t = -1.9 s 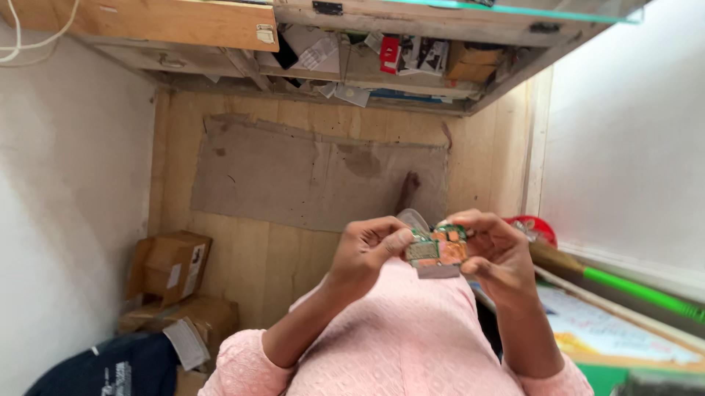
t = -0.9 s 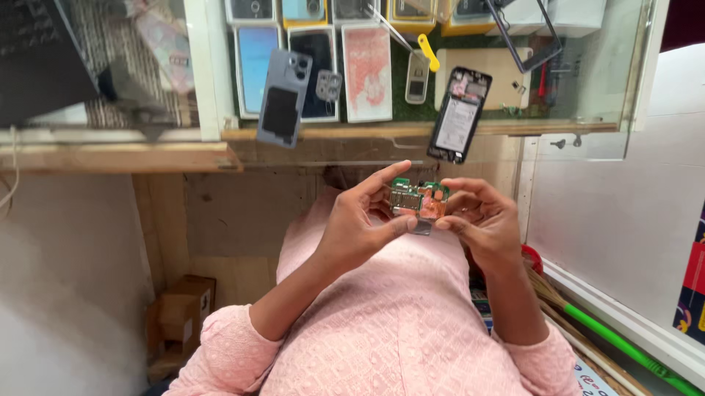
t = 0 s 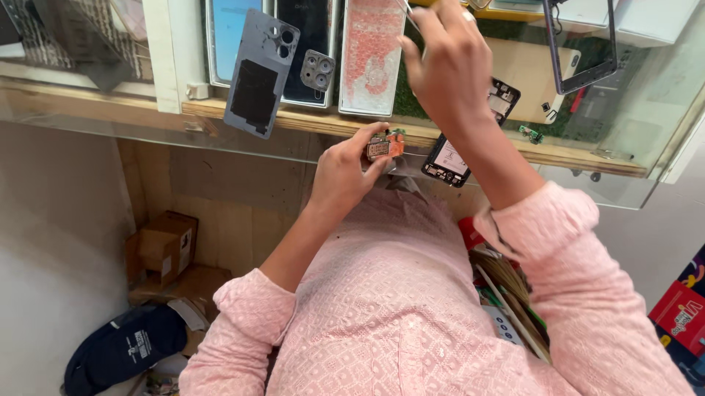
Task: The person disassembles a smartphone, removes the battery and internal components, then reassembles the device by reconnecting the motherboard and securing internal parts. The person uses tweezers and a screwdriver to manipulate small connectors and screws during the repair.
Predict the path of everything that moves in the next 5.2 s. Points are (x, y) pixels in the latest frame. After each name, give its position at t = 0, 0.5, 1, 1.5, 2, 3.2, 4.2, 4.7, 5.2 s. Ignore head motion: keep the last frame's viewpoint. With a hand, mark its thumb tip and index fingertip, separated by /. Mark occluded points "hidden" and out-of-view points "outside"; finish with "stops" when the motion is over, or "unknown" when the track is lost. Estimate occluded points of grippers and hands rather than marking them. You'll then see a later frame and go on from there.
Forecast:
green and copper phone motherboard: (386, 145) (387, 138) (413, 134) stops
opened black smartphone with battery: (463, 145) (463, 145) (463, 145) (504, 123) (503, 165) (563, 336) (550, 331) (545, 325) (535, 318)
metal tweezers: hidden hidden (581, 197) outside outside outside outside outside outside
left hand: (412, 144)/(405, 95) (404, 130)/(368, 73) (496, 159)/(457, 79) (511, 149)/(497, 72) (532, 214)/(500, 126) (586, 333)/(593, 312) (579, 326)/(578, 314) (570, 320)/(577, 304) (560, 314)/(564, 299)

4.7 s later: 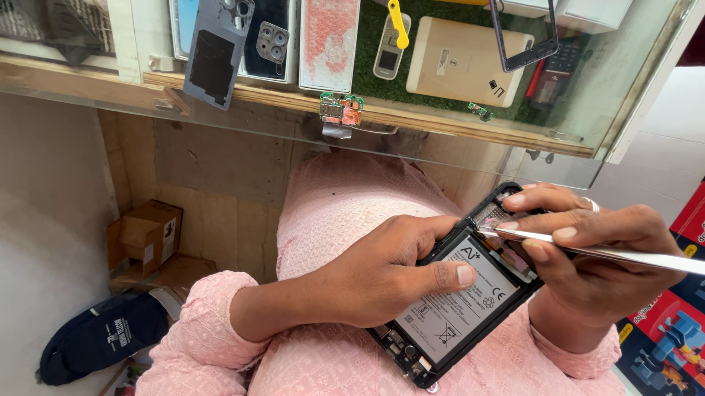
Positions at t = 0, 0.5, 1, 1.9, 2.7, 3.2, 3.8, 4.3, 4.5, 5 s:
opened black smartphone with battery: (463, 286) (455, 280) (454, 277) (449, 269) (448, 272) (448, 269) (454, 267) stops
metal tweezers: (600, 250) (593, 245) (591, 244) (587, 236) (586, 242) (589, 233) (594, 228) stops
left hand: (471, 275)/(488, 266) (464, 270)/(478, 262) (462, 267)/(481, 257) (459, 260)/(476, 248) (457, 261)/(474, 249) (458, 255)/(472, 248) (466, 251)/(475, 245) stops
right hand: (543, 225)/(576, 226) (533, 219)/(567, 222) (534, 219)/(567, 221) (531, 211)/(565, 213) (525, 216)/(559, 219) (531, 212)/(557, 212) (531, 208)/(558, 205) (527, 209)/(554, 203) (527, 211)/(555, 204) (524, 208)/(550, 209)

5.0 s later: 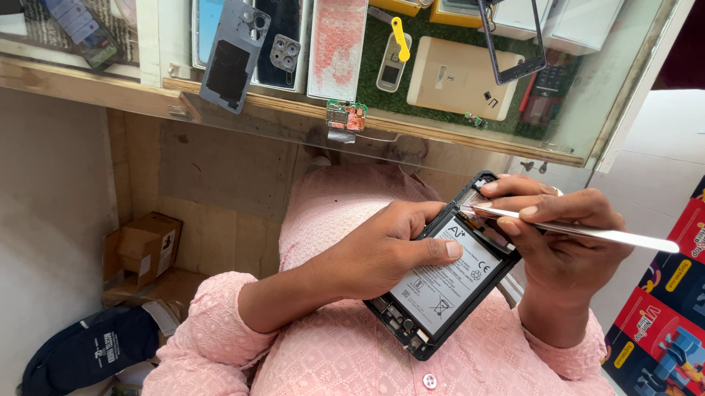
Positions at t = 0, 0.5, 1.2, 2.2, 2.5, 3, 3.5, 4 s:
green and copper phone motherboard: (347, 116) (347, 116) (347, 116) (347, 116) (347, 116) (347, 116) (347, 116) (318, 112)
opened black smartphone with battery: (447, 266) (449, 265) (444, 267) (439, 265) (442, 263) (296, 171) (240, 152) (219, 116)
metal tweezers: (574, 227) (574, 227) (569, 229) (573, 225) (591, 219) (456, 125) (405, 110) (389, 93)
left hand: (460, 249)/(469, 246) (456, 248)/(472, 238) (454, 252)/(468, 246) (452, 248)/(465, 240) (453, 245)/(468, 234) (293, 179)/(297, 156) (237, 159)/(242, 138) (212, 117)/(224, 98)
right hand: (509, 212)/(533, 213) (507, 212)/(531, 208) (510, 212)/(536, 210) (507, 209)/(531, 205) (532, 199)/(558, 197) (440, 121)/(457, 121) (380, 97)/(395, 82) (269, 79)/(301, 51)

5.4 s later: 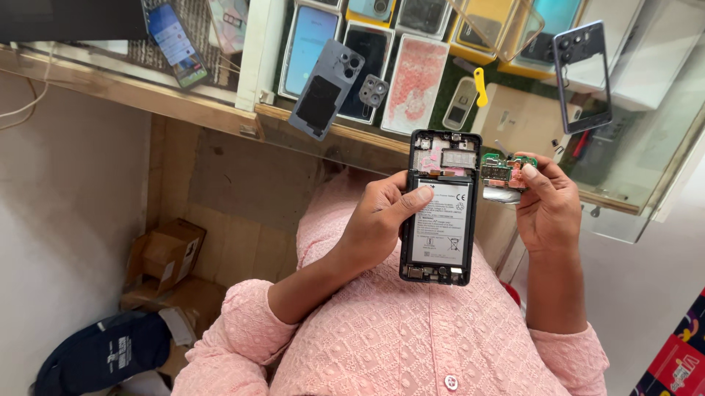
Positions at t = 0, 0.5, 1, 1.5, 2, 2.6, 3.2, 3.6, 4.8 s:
green and copper phone motherboard: (508, 173) (493, 178) (502, 172) (511, 165) (532, 151) (497, 149) (470, 147) (467, 136) (442, 140)
opened black smartphone with battery: (441, 207) (435, 212) (434, 211) (437, 212) (439, 216) (428, 221) (443, 206) (443, 198) (431, 203)
left hand: (427, 191)/(443, 191) (423, 196)/(440, 197) (423, 200)/(440, 196) (426, 205)/(441, 199) (432, 211)/(449, 203) (428, 199)/(443, 197) (432, 199)/(449, 191) (427, 189)/(446, 181) (417, 191)/(432, 184)
right hand: (524, 143)/(517, 127) (503, 141)/(494, 128) (463, 131)/(464, 120) (526, 140)/(528, 132) (563, 161)/(563, 149) (425, 157)/(438, 152) (505, 108)/(519, 91) (581, 151)/(586, 148) outside

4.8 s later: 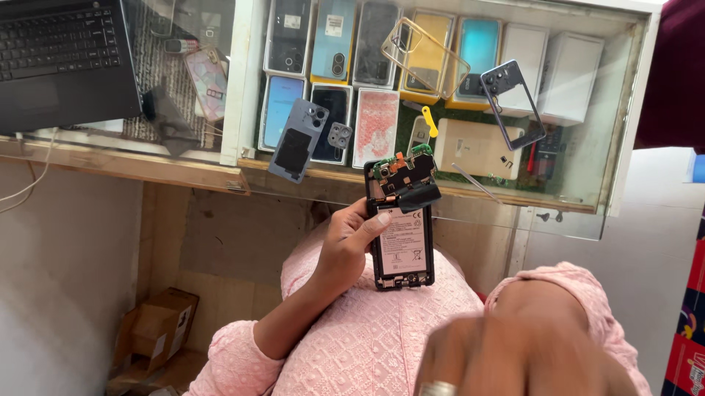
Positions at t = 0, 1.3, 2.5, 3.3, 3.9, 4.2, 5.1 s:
green and copper phone motherboard: (405, 175) (421, 179) (476, 128) (519, 147) (444, 150) (409, 188) (394, 187)
left hand: (385, 216)/(398, 209) (398, 218)/(413, 213) (395, 216)/(410, 211) stops
right hand: outside (442, 158)/(431, 137) (513, 124)/(504, 121) (537, 147)/(527, 146) (475, 148)/(478, 141) (440, 172)/(436, 164) (416, 175)/(416, 170)

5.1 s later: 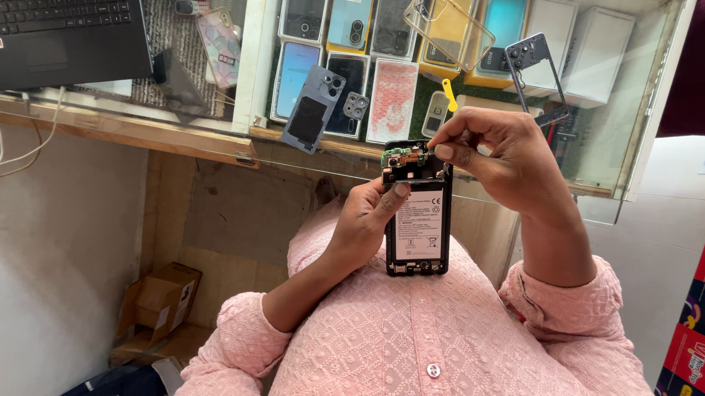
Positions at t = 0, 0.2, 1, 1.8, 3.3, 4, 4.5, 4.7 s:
green and copper phone motherboard: (413, 163) (416, 162) (420, 162) (421, 161) (425, 165) stops
left hand: (403, 189)/(423, 191) (397, 183)/(419, 199) (396, 182)/(426, 194) (400, 179)/(426, 194) (381, 183)/(401, 214) (393, 178)/(418, 193) stops
right hand: (438, 151)/(438, 146) (440, 146)/(440, 140) (443, 147)/(444, 140) (440, 147)/(441, 139) (448, 153)/(449, 141) (449, 165)/(448, 154) (447, 164)/(450, 150) (449, 160)/(455, 141)

